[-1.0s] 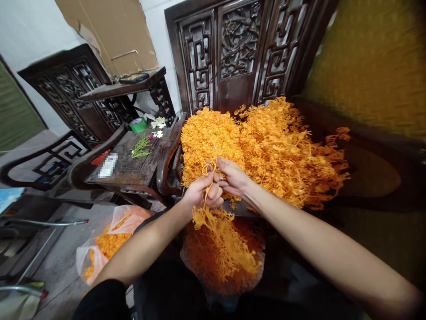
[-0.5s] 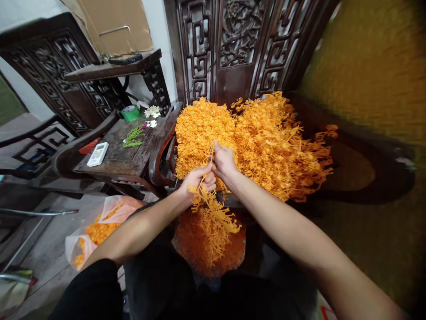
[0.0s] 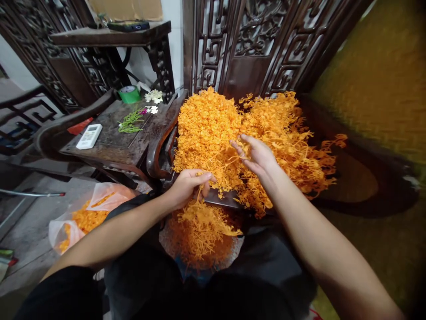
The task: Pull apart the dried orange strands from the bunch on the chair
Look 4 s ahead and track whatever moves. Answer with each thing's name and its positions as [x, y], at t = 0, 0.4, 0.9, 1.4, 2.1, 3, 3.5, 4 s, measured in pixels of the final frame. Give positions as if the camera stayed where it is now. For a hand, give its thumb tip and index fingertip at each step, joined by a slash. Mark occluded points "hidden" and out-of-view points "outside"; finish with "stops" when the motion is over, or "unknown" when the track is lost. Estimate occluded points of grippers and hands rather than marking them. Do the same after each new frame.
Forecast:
orange branching sprig: [201, 210] [201, 215] [202, 201] [185, 198] [203, 182] [200, 192] [233, 176] [239, 157]
left hand: [212, 173]/[214, 181] [212, 186]/[213, 196] [201, 200]/[191, 217] [187, 193]/[181, 208] [207, 175]/[206, 176] [214, 181]/[208, 183] [227, 155]/[227, 158] [218, 153]/[209, 154]
right hand: [240, 136]/[242, 137] [231, 133]/[232, 137] [186, 127]/[193, 125] [198, 141]/[197, 119] [199, 169]/[204, 167] [211, 155]/[210, 153] [204, 125]/[209, 120] [217, 156]/[227, 118]

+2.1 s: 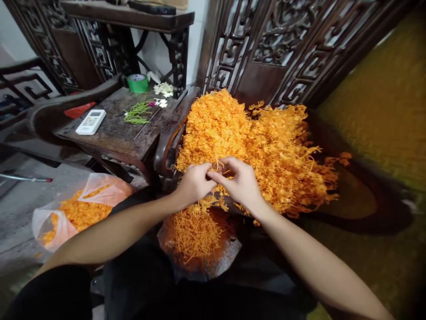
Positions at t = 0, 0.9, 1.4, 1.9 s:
orange branching sprig: [213, 185] [208, 194] [246, 182] [263, 164]
left hand: [217, 178]/[216, 179] [224, 184]/[216, 186] [242, 160]/[241, 163] [240, 157]/[230, 157]
right hand: [211, 170]/[217, 169] [226, 158]/[225, 156] [217, 125]/[222, 121] [238, 160]/[253, 122]

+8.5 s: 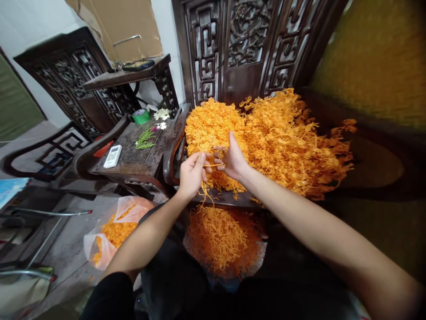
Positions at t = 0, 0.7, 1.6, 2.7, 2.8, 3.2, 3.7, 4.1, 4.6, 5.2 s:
orange branching sprig: [206, 173] [209, 171] [205, 182] [203, 186] [205, 191] [201, 181] [199, 187] [200, 182] [204, 173] [200, 181]
left hand: [207, 153]/[212, 157] [207, 171]/[213, 177] [208, 166]/[212, 169] [208, 170]/[211, 177] [210, 173]/[213, 180] [206, 169]/[209, 175] [206, 169]/[210, 174] [193, 166]/[190, 174] [196, 168]/[193, 177] [190, 168]/[184, 176]
right hand: [232, 129]/[217, 148] [220, 136]/[206, 150] [239, 126]/[235, 121] [231, 129]/[235, 136] [240, 122]/[242, 130] [216, 136]/[216, 139] [245, 111]/[250, 118] [222, 144]/[219, 142] [229, 137]/[225, 139] [241, 131]/[246, 137]

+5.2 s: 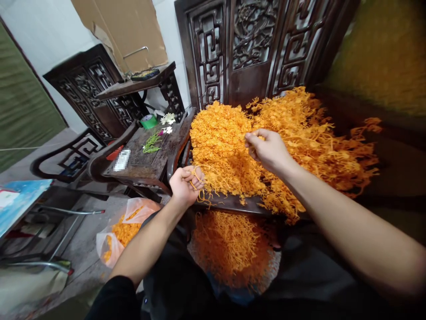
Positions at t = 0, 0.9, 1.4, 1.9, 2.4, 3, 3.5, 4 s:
orange branching sprig: [201, 185] [190, 185] [190, 183] [195, 180] [205, 196] [226, 235] [227, 240] hidden
left hand: [191, 172]/[185, 180] [179, 169]/[175, 176] [181, 164]/[177, 173] [185, 160]/[181, 172] [202, 186]/[201, 197] [235, 239]/[236, 241] [232, 244]/[231, 236] [244, 235]/[240, 227]
right hand: [244, 133]/[250, 139] [264, 114]/[262, 123] [207, 169]/[208, 167] [205, 181]/[195, 181] [240, 133]/[240, 133] [218, 125]/[221, 112] [275, 147]/[271, 137] [319, 141]/[346, 113]

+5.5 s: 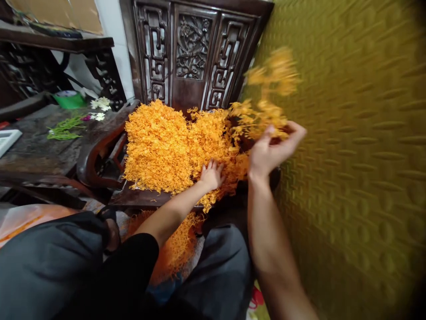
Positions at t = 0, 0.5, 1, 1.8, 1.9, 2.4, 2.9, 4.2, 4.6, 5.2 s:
orange flowering sprig: [268, 107] [294, 99] [155, 159] [147, 167] [146, 167] [137, 182] [136, 187] [150, 170] [148, 172] [153, 165]
left hand: [226, 174]/[223, 163] [214, 166]/[215, 160] [152, 152]/[159, 153] [151, 167]/[147, 181] [150, 166]/[145, 182] [149, 167]/[146, 177] [149, 171]/[150, 181] [148, 150]/[143, 164] [160, 155]/[145, 161] [160, 151]/[153, 147]
right hand: [267, 129]/[269, 113] [264, 125]/[257, 116] [148, 163]/[155, 155] [157, 126]/[156, 135] [152, 126]/[158, 142] [131, 155]/[149, 126] [135, 165]/[146, 161] [168, 127]/[176, 143] unknown

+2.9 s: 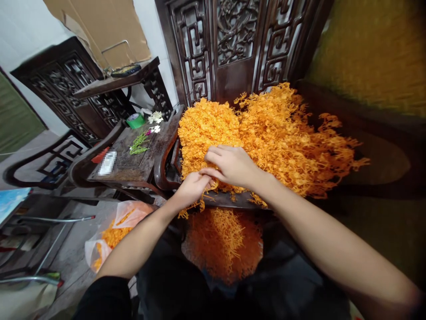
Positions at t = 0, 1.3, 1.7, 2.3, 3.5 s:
orange flowering sprig: [203, 191] [212, 173] [213, 176] [216, 168] [211, 172]
left hand: [212, 175]/[213, 184] [210, 154]/[205, 168] [224, 157]/[209, 165] [224, 153]/[212, 150] [220, 150]/[205, 154]
right hand: [201, 170]/[208, 165] [224, 125]/[234, 141] unknown

